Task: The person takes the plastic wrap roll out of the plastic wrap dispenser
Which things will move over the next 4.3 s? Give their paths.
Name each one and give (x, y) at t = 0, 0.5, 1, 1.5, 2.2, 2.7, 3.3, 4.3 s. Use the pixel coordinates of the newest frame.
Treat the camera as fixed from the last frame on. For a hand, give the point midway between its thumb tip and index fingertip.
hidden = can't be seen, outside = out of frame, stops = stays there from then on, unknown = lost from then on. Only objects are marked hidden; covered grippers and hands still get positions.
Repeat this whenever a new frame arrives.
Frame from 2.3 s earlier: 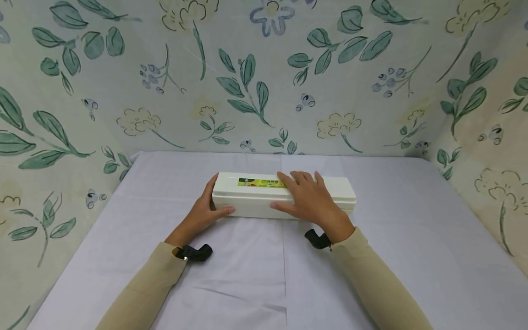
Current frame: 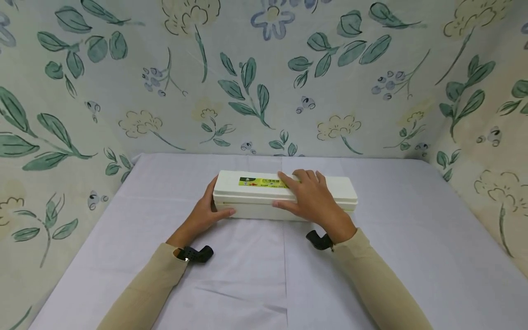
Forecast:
white dispenser lid with yellow-green label: (285, 186) (287, 185) (290, 184) (293, 182) (307, 181) (318, 179) (335, 178) (358, 178)

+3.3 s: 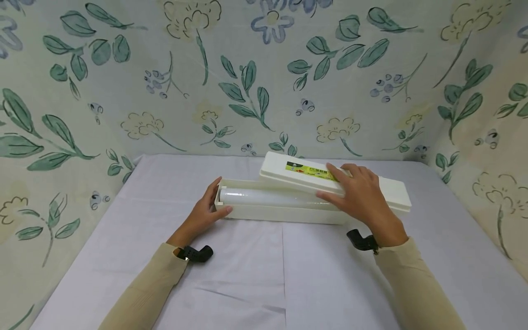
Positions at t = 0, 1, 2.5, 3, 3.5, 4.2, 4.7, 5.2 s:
white dispenser lid with yellow-green label: (333, 180) (356, 179) (380, 178) (385, 179) (395, 179) (402, 181) (408, 183) (411, 184)
right hand: (327, 181) (350, 178) (373, 173) (378, 173) (387, 171) (394, 172) (399, 173) (403, 174)

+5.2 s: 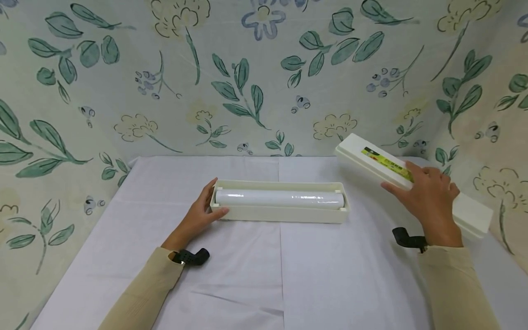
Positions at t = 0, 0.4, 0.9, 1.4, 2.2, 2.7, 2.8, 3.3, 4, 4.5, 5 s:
white dispenser lid with yellow-green label: (409, 182) (410, 183) (412, 186) (415, 190) (419, 194) (419, 196) (420, 196) (420, 199) stops
right hand: (401, 171) (404, 174) (406, 177) (407, 181) (413, 185) (414, 187) (414, 187) (413, 191) stops

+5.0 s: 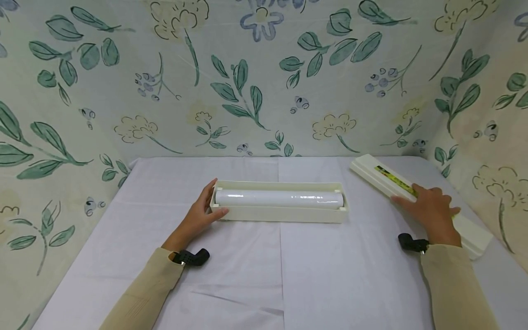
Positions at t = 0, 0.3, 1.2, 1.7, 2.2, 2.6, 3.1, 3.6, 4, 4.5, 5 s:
right hand: (410, 192) (409, 192) (409, 194) (410, 195) (410, 197) (410, 196) (411, 196) (410, 194) (403, 189) (398, 181) (392, 178)

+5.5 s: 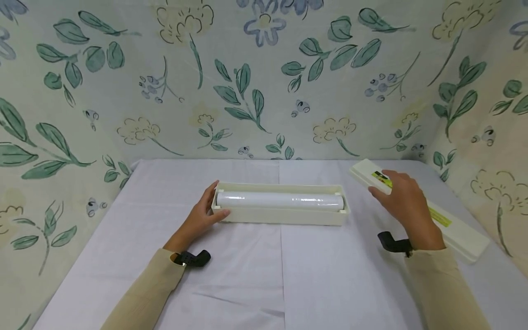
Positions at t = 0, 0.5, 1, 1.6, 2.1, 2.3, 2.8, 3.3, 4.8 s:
right hand: (383, 181) (374, 180) (365, 181) (355, 184) (344, 188) (341, 188) (331, 190) (323, 195) (311, 202)

